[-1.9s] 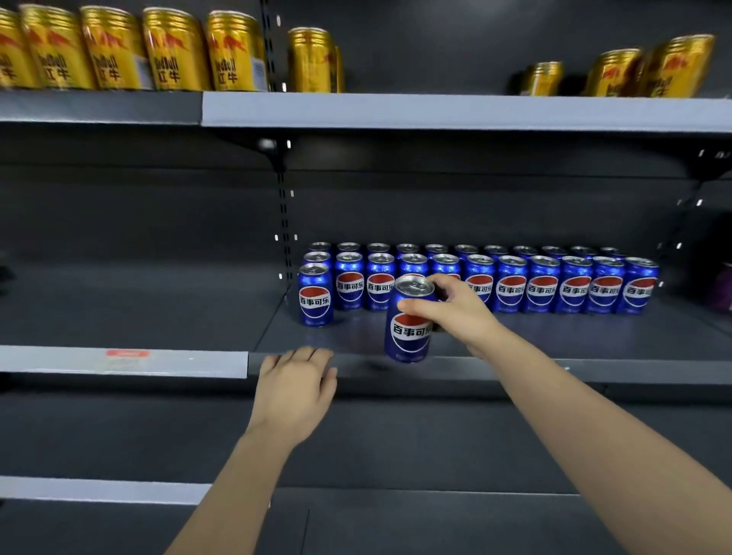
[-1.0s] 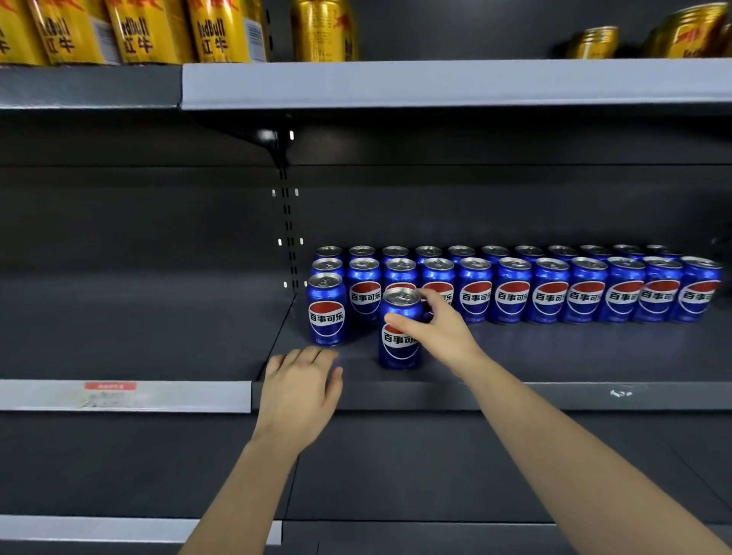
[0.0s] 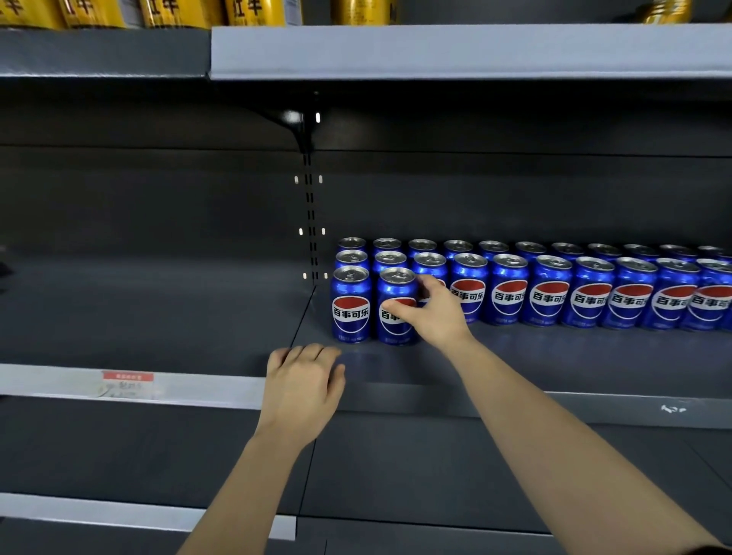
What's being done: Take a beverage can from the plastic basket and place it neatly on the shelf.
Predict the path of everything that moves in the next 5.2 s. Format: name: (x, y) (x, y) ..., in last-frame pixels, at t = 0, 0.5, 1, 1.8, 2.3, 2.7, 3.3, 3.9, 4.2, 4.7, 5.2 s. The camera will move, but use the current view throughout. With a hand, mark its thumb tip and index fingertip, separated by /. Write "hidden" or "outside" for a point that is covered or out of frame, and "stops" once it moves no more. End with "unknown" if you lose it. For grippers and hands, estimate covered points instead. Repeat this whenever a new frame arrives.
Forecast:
left hand: (336, 366)/(335, 365) (333, 375)/(333, 372) (360, 388)/(358, 385) outside outside outside outside outside outside outside outside
right hand: (385, 303)/(414, 273) (383, 309)/(407, 285) (406, 346)/(425, 299) outside outside outside outside outside outside outside outside

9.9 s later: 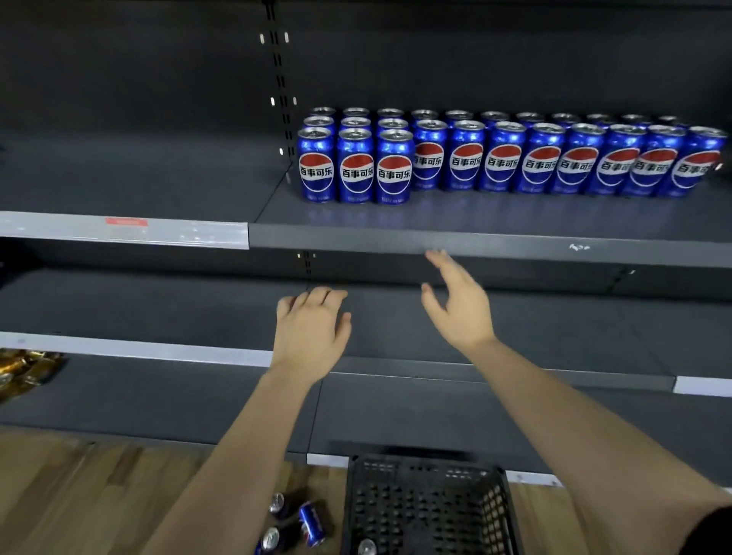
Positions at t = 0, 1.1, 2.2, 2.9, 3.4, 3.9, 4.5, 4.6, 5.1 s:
blue Pepsi can: (367, 548) (367, 548) (367, 548) (370, 551) (386, 518) (416, 433) (455, 291) (459, 273) (476, 197)
left hand: (343, 312)/(341, 295) (342, 508)/(336, 495) (330, 537)/(328, 529) (318, 538)/(322, 518) (333, 516)/(335, 494) (343, 414)/(358, 381) (363, 286)/(384, 258) (364, 273)/(385, 245) (393, 246)/(398, 229)
right hand: (427, 286)/(429, 254) (393, 513)/(393, 486) outside/(373, 532) outside/(366, 535) (390, 545)/(382, 505) (420, 458)/(403, 418) (457, 308)/(447, 263) (460, 291)/(449, 245) (468, 204)/(474, 169)

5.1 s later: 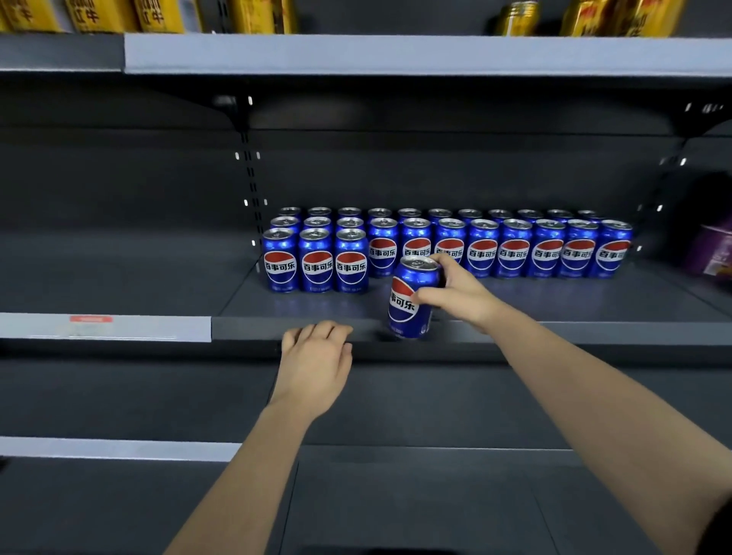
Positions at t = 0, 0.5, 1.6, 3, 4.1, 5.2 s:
blue Pepsi can: (413, 296) (410, 281) (398, 272) (388, 261) stops
left hand: (344, 340)/(350, 323) (346, 334)/(347, 322) (333, 327)/(335, 311) (274, 363)/(278, 347) outside/(302, 552) outside
right hand: (409, 300)/(416, 268) (405, 285)/(411, 254) (384, 293)/(414, 257) (374, 294)/(389, 283) outside/(374, 544) outside

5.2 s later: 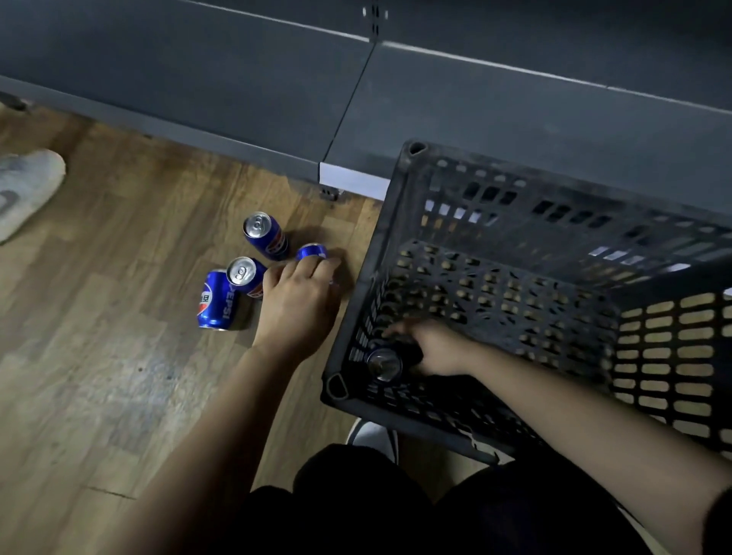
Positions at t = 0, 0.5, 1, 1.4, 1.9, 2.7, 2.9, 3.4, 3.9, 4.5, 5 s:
blue Pepsi can: (387, 363) (384, 366) (594, 194) hidden hidden hidden hidden hidden hidden hidden hidden
left hand: (333, 288)/(331, 264) (332, 285)/(330, 263) (362, 169)/(365, 161) unknown
right hand: (405, 372)/(390, 337) (374, 366)/(373, 359) (459, 326)/(463, 249) unknown

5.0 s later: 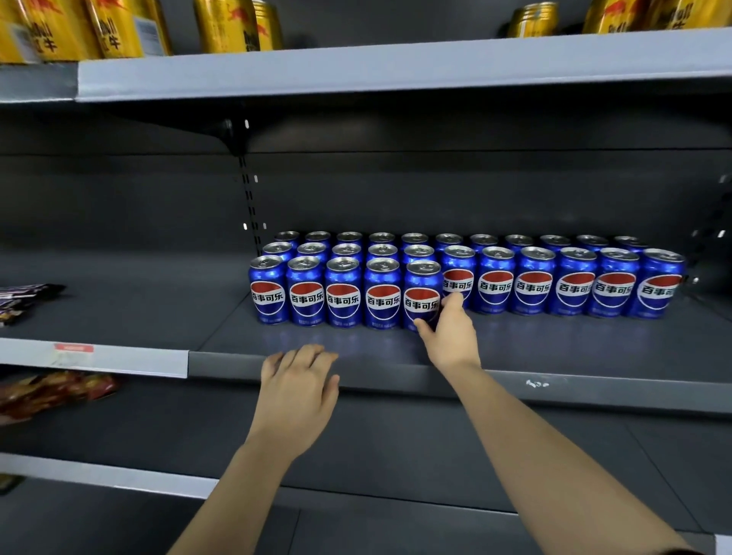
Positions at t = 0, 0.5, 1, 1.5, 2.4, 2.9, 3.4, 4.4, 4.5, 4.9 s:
left hand: (329, 380)/(330, 362) (317, 408)/(320, 396) (280, 441)/(288, 421) (166, 503)/(184, 475) outside outside outside outside outside outside
right hand: (419, 323)/(439, 310) (424, 323)/(440, 307) (367, 372)/(375, 348) (267, 491)/(287, 464) outside outside outside outside outside outside

